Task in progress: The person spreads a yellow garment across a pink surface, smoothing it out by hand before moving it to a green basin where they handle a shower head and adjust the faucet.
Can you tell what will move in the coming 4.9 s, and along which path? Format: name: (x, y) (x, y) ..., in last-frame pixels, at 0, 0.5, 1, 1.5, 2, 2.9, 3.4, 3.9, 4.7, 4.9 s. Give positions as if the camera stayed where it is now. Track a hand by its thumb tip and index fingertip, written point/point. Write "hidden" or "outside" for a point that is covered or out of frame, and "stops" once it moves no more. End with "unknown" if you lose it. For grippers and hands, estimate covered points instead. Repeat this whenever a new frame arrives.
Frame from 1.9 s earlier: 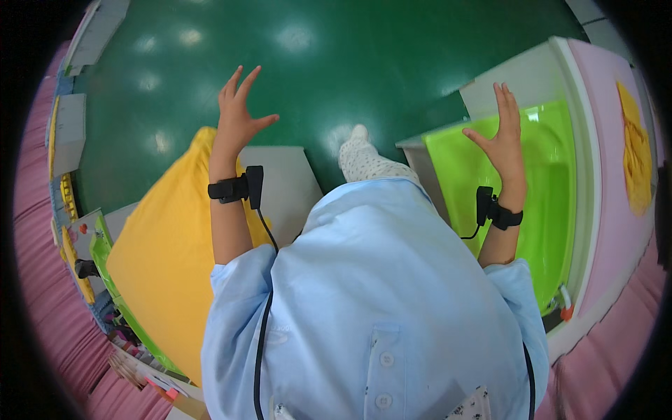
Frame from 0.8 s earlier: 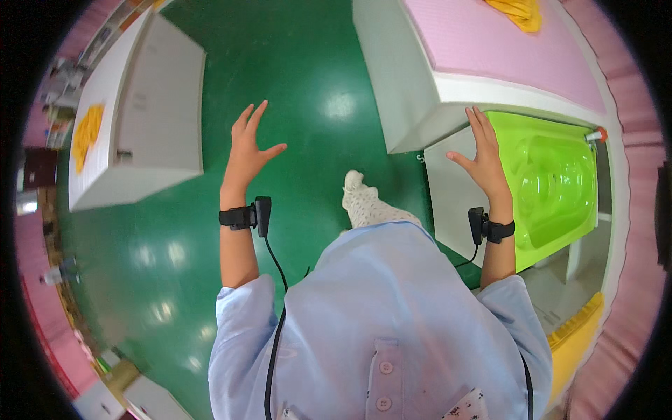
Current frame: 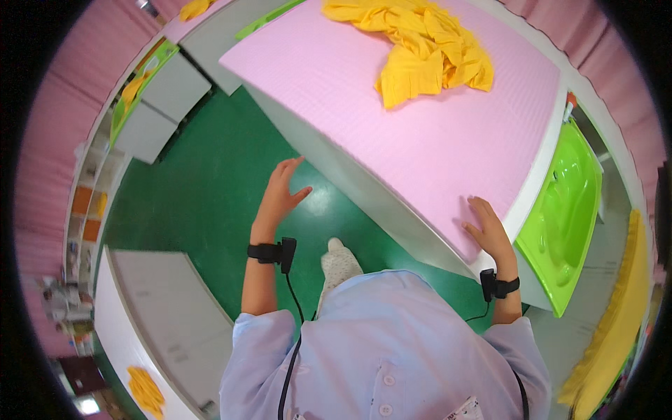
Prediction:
yellow ruffled sheet: (422, 42) (422, 42) (370, 14) (299, 46) (298, 36) (332, 84) (309, 82) (307, 61) (354, 101) (364, 112)
left hand: (309, 192)/(304, 161) (385, 98)/(389, 78) (317, 60)/(316, 64) (205, 88)/(202, 89) (186, 83)/(186, 79) (286, 97)/(296, 82) (222, 97)/(214, 83) (217, 44)/(218, 41) (255, 82)/(253, 72) (246, 90)/(237, 82)
right hand: (468, 229)/(472, 205) (435, 197)/(447, 181) (395, 154)/(406, 139) (344, 106)/(351, 89) (531, 191)/(533, 196) (307, 132)/(320, 114) (329, 131)/(348, 112) (423, 103)/(426, 98) (440, 192)/(464, 199) (494, 242)/(496, 230)

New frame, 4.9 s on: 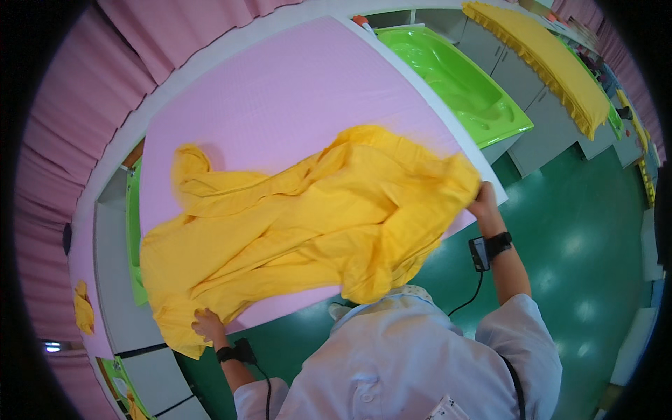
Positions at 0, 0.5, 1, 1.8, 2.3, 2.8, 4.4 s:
yellow ruffled sheet: (304, 220) (345, 218) (357, 216) (346, 228) (283, 236) (243, 239) (210, 203)
left hand: (203, 311)/(189, 314) (207, 321)/(209, 320) (206, 255)/(215, 254) (187, 294)/(195, 291) (215, 327)/(210, 325) (203, 362)/(197, 358) (163, 224)/(167, 229)
right hand: (482, 174)/(472, 165) (519, 171)/(497, 172) (510, 182)/(502, 178) (486, 206)/(487, 195) (489, 191)/(503, 176) (340, 235)/(332, 216) (254, 264)/(251, 236)

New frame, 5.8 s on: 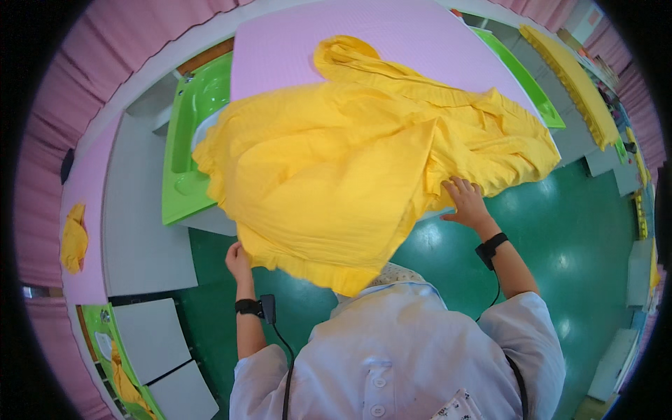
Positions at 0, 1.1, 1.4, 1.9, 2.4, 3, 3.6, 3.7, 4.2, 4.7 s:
yellow ruffled sheet: (368, 157) (379, 144) (365, 150) (356, 157) (330, 152) (345, 148) (328, 166) (328, 170) (330, 164) (364, 165)
left hand: (238, 243)/(244, 246) (135, 197)/(138, 194) (202, 202)/(202, 198) (250, 215)/(235, 196) (156, 240)/(145, 224) (251, 212)/(241, 220) (204, 296)/(210, 288) (231, 290)/(234, 282) (215, 257)/(207, 244) (223, 255)/(220, 251)
right hand: (445, 206)/(447, 188) (488, 189)/(489, 193) (451, 202)/(447, 184) (435, 184)/(438, 177) (441, 166)/(446, 160) (426, 162)/(430, 158) (438, 149)/(443, 152) (438, 146)/(443, 148) (472, 111)/(478, 114) (497, 151)/(499, 139)

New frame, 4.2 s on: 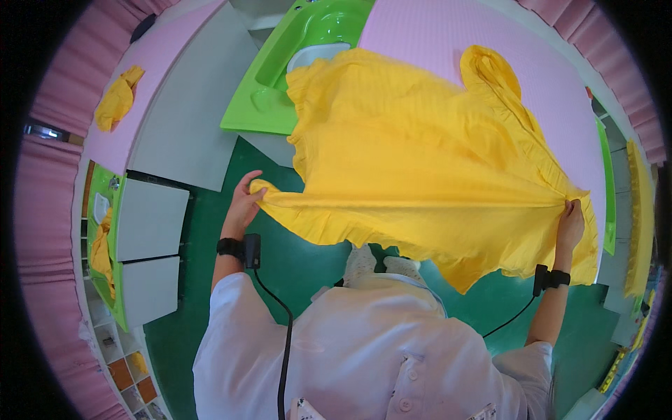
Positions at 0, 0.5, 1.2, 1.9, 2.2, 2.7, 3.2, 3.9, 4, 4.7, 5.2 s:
yellow ruffled sheet: (430, 168) (453, 182) (520, 211) (563, 237) (571, 234) (549, 228) (534, 265) (541, 260) (569, 249) (544, 250) (545, 241)
pink mattress pad: (525, 89) (525, 89) (525, 89) (525, 89) (558, 148) (572, 163) (613, 214) (648, 224) stops
left hand: (265, 190)/(263, 173) (276, 193)/(273, 186) (487, 215)/(479, 192) (560, 276)/(558, 269) (583, 268)/(584, 260) (570, 248)/(569, 250) (545, 331)/(543, 325) (548, 227)/(545, 225) (573, 217)/(576, 207) (561, 317)/(557, 318) (524, 330)/(525, 324)
right hand: (568, 203)/(570, 210) (562, 248)/(569, 239) (580, 290)/(591, 279) (600, 253)/(603, 241) (597, 231)/(598, 219) (593, 205)/(592, 196) (594, 203)/(595, 194) (602, 206)/(603, 196) (604, 205)/(604, 195) (568, 217)/(563, 202) (565, 173)/(564, 171)

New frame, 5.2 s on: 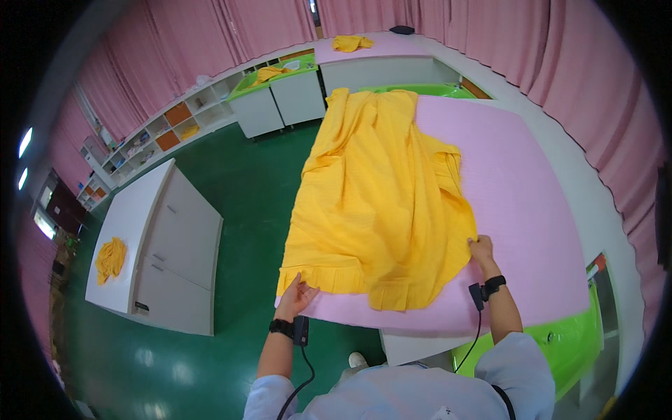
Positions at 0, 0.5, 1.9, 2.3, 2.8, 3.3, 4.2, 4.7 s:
yellow ruffled sheet: (378, 199) (402, 221) (407, 226) (387, 224) (420, 229) (449, 247) (451, 253) (437, 245)
left hand: (297, 272)/(304, 277) (262, 321)/(258, 310) (283, 294)/(284, 296) (247, 313)/(253, 311) (298, 295)/(303, 297) (314, 300)/(319, 303) (282, 294)/(290, 302) (273, 297)/(282, 293)
right hand: (475, 237)/(478, 239) (514, 332)/(514, 337) (495, 299)/(493, 296) (454, 297)/(463, 281) (543, 303)/(544, 299) (539, 307)/(558, 303) (549, 329)/(555, 326) (566, 326)/(566, 324)

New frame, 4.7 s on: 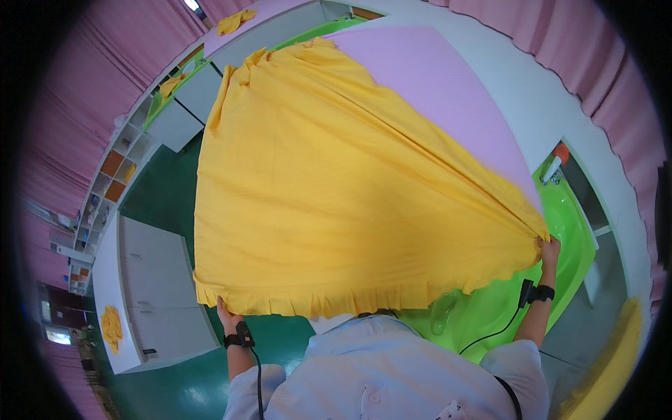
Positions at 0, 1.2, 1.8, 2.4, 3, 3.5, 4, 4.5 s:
yellow ruffled sheet: (336, 194) (359, 204) (352, 203) (362, 208) (376, 199) (389, 201) (396, 212) (407, 204)
left hand: (217, 294)/(226, 288) (226, 273)/(235, 273) (212, 280)/(219, 279) (229, 281)/(233, 278) (425, 244)/(429, 241) (511, 283)/(509, 276) (529, 290)/(533, 284) (524, 283)/(531, 280)
right hand: (540, 241)/(540, 237) (505, 270)/(501, 270) (527, 263)/(518, 256) (505, 273)/(506, 274) (521, 279)/(518, 269) (506, 285)/(507, 275) (516, 275)/(518, 268) (510, 277)/(513, 263)

